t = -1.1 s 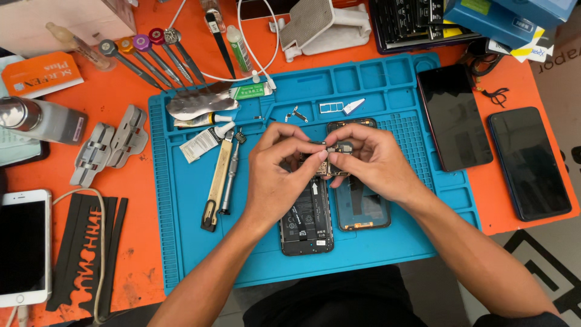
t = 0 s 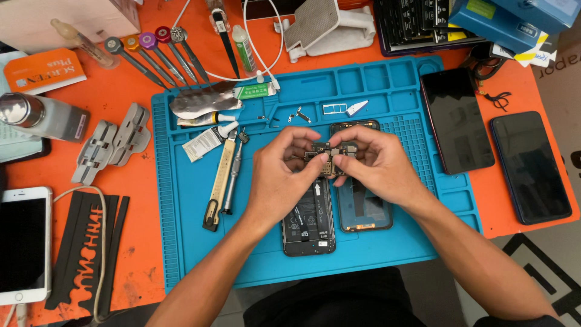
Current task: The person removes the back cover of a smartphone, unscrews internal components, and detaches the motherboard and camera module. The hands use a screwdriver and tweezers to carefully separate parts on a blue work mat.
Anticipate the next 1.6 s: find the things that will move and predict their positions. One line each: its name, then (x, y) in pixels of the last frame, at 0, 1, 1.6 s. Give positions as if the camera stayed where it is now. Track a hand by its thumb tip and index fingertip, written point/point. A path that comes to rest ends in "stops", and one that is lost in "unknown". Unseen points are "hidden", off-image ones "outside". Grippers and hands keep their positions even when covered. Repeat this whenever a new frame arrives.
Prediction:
left hand: (324, 156)/(318, 135) (324, 166)/(320, 147) (322, 160)/(323, 152)

